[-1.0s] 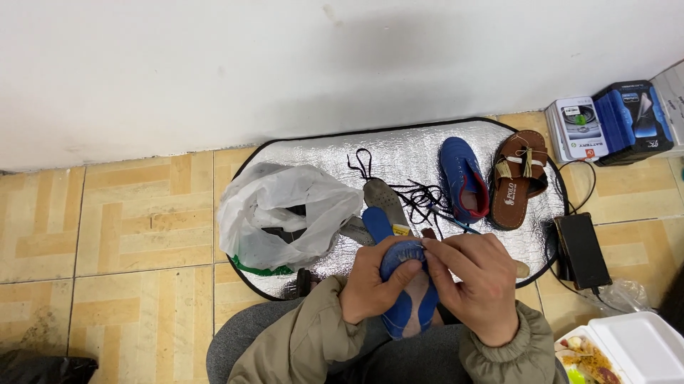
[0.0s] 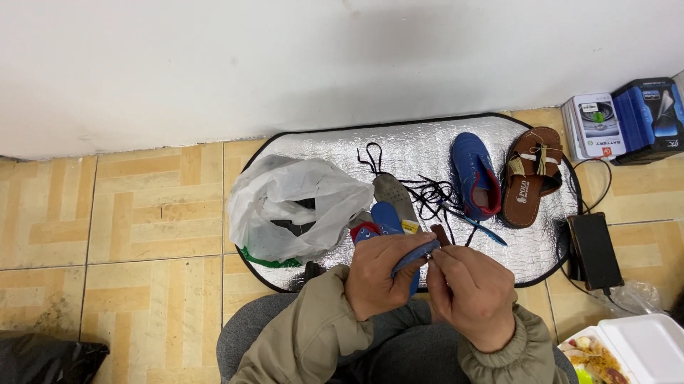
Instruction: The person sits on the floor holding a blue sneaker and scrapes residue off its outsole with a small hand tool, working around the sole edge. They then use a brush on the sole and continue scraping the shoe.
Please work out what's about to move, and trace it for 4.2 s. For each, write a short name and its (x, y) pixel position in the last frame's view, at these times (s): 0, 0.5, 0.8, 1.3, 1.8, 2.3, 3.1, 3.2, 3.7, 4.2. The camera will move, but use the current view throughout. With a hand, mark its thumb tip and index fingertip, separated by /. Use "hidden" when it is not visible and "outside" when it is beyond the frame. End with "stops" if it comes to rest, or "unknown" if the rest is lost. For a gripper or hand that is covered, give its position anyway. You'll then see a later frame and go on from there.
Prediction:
blue sneaker with red lining: (395, 259) (392, 256) (392, 256) (389, 255) (392, 256) (392, 256) (399, 262) (400, 263) (406, 267) (415, 283)
wooden-handled scraping tool: (470, 272) (476, 271) (474, 272) (478, 271) (482, 265) (480, 266) (481, 259) (482, 257) (490, 246) (487, 239)
left hand: (426, 259)/(429, 237) (421, 263)/(429, 239) (428, 260)/(432, 238) (416, 266)/(429, 239) (424, 265)/(432, 241) (424, 265)/(430, 241) (425, 266)/(431, 248) (428, 266)/(433, 250) (427, 272)/(433, 254) (428, 272)/(440, 264)
right hand: (435, 262)/(436, 253) (430, 266)/(431, 269) (442, 260)/(440, 256) (440, 263)/(440, 257) (439, 260)/(440, 260) (438, 259)/(441, 255) (452, 261)/(440, 255) (452, 263)/(440, 253) (458, 264)/(440, 253) (458, 252)/(438, 267)

